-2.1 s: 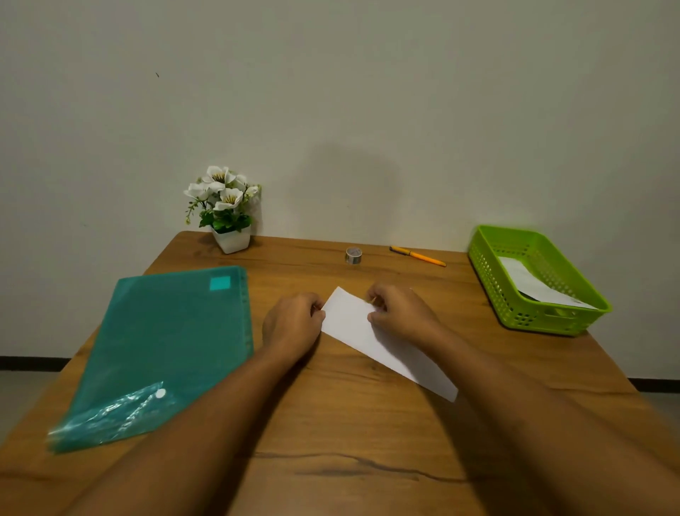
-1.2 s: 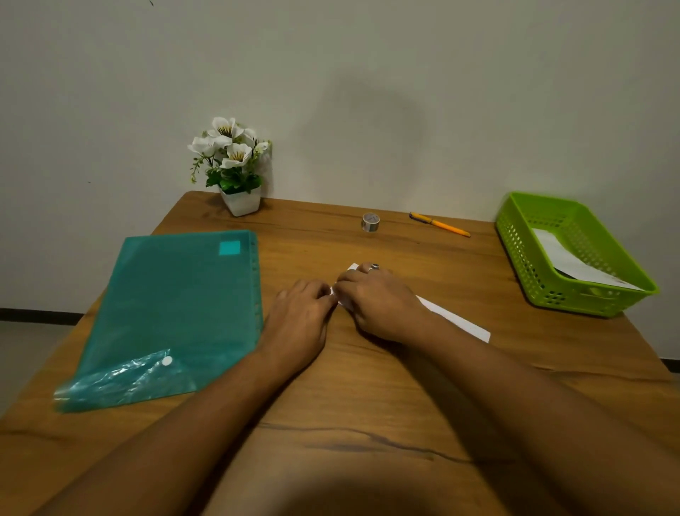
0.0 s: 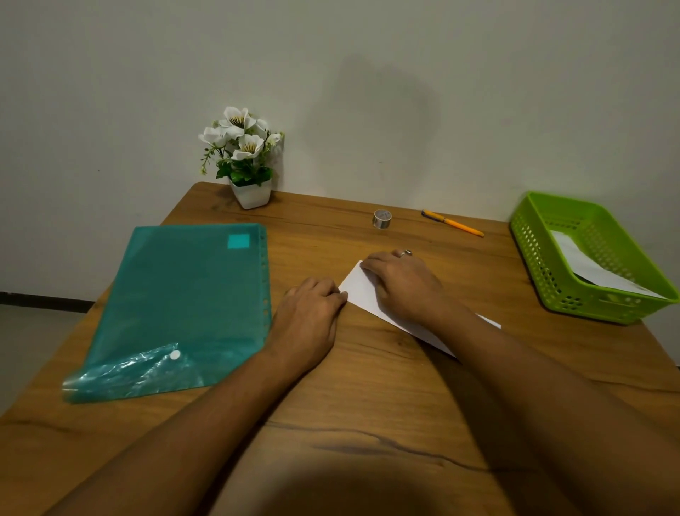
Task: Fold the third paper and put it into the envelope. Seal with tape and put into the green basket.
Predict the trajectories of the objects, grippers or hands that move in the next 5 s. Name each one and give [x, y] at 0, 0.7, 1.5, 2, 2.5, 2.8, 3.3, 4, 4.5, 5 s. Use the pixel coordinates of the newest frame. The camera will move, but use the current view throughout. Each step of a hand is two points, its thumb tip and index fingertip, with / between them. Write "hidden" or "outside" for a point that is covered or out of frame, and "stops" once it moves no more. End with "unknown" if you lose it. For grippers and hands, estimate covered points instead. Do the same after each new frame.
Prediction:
white envelope: [398, 317] [405, 320] [417, 287] [403, 282] [408, 277] [404, 275] [415, 274] [415, 276] [414, 270] [414, 270]
small tape roll: [382, 218] [382, 218] [382, 218] [382, 218] [382, 218] [382, 218] [390, 218] [396, 275] [398, 283] [402, 285]
left hand: [338, 304]/[347, 290] [339, 304]/[347, 289] [362, 285]/[358, 263] [370, 290]/[361, 259] [377, 283]/[359, 250] [374, 270]/[351, 239] [397, 229]/[389, 218] [396, 282]/[390, 280] [405, 289]/[390, 290] [404, 290]/[395, 288]
right hand: [376, 273]/[361, 261] [363, 273]/[352, 262] [367, 293]/[361, 271] [411, 283]/[423, 259] [422, 283]/[445, 258] [423, 282]/[446, 257] [423, 280]/[444, 257] [424, 282]/[444, 258] [412, 290]/[413, 281] [415, 292]/[413, 289]

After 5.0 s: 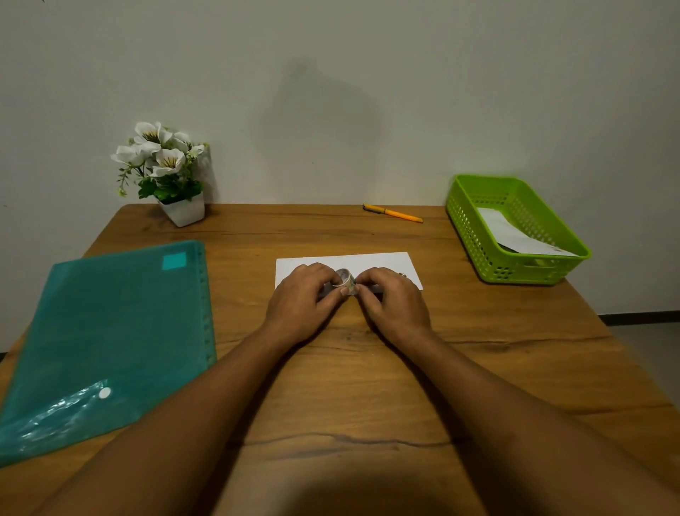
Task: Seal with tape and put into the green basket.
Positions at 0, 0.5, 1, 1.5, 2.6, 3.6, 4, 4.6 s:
small tape roll: [344, 281] [342, 283] [336, 280] [328, 223] [323, 215] stops
small blue stamp sticker: hidden [357, 286] [374, 265] [378, 258] [371, 266] [403, 242] [396, 254] [393, 253]
left hand: [347, 285]/[339, 285] [348, 286]/[340, 289] [340, 283]/[337, 281] [332, 223]/[328, 223] [370, 264]/[370, 274] [367, 276]/[366, 256] stops
right hand: [359, 285]/[357, 283] [364, 285]/[365, 288] [381, 267]/[379, 271] [384, 263]/[383, 267] [371, 275]/[371, 273] [412, 250]/[407, 254] [405, 251]/[403, 257] [395, 248]/[403, 257]

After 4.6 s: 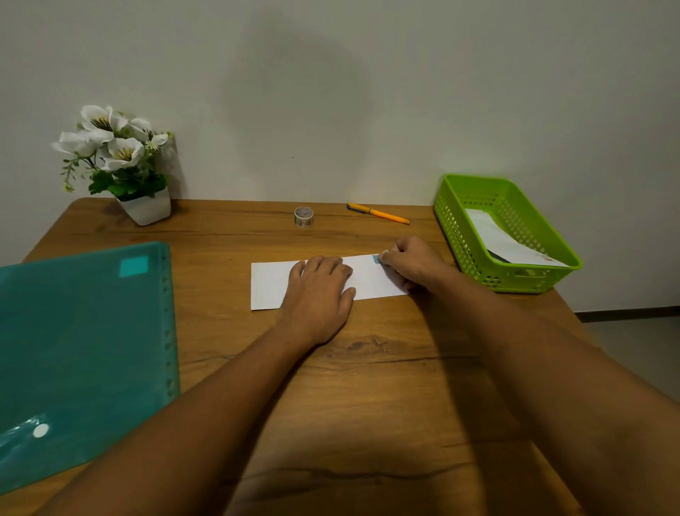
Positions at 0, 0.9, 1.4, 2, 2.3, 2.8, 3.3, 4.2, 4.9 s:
right hand: [381, 253]/[389, 263] [390, 255]/[396, 256] [390, 278]/[379, 254] [386, 285]/[376, 255] [388, 283]/[379, 259] [383, 287]/[377, 254] [391, 273]/[393, 263] [379, 275]/[375, 251] [386, 279]/[388, 251]

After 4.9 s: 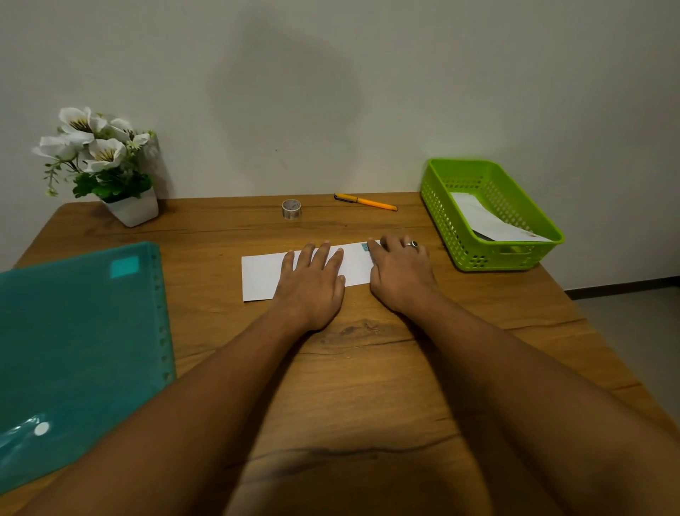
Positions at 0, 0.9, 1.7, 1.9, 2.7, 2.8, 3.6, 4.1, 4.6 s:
white envelope: [329, 269] [329, 268] [328, 268] [329, 269] [330, 269] [330, 268] [315, 294] [317, 307] [316, 295]
small blue stamp sticker: [365, 247] [365, 247] [365, 247] [365, 247] [365, 247] [365, 247] [373, 275] [377, 290] [387, 280]
left hand: [344, 273]/[339, 245] [344, 273]/[339, 245] [343, 273]/[339, 245] [343, 272]/[339, 245] [343, 274]/[338, 246] [342, 273]/[338, 246] [273, 325]/[259, 271] [269, 338]/[262, 278] [244, 291]/[244, 264]
right hand: [375, 264]/[376, 237] [375, 266]/[367, 250] [373, 265]/[369, 249] [372, 263]/[370, 241] [367, 260]/[377, 240] [367, 260]/[380, 243] [364, 290]/[380, 272] [370, 319]/[369, 274] [387, 285]/[385, 281]

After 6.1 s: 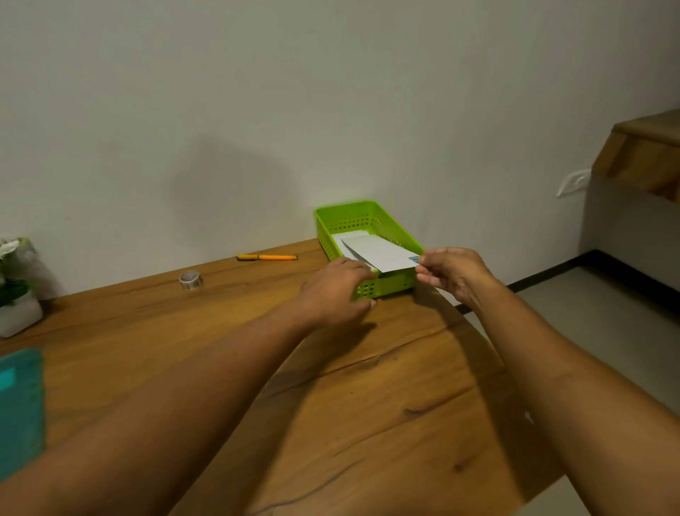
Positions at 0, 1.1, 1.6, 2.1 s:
teal plastic folder: [16, 410] outside outside outside
left hand: [375, 299]/[374, 270] [80, 356]/[52, 330] [93, 384]/[75, 355] [72, 310]/[54, 276]
right hand: [420, 264]/[423, 259] [220, 319]/[235, 306] [197, 354]/[222, 317] [206, 303]/[225, 267]

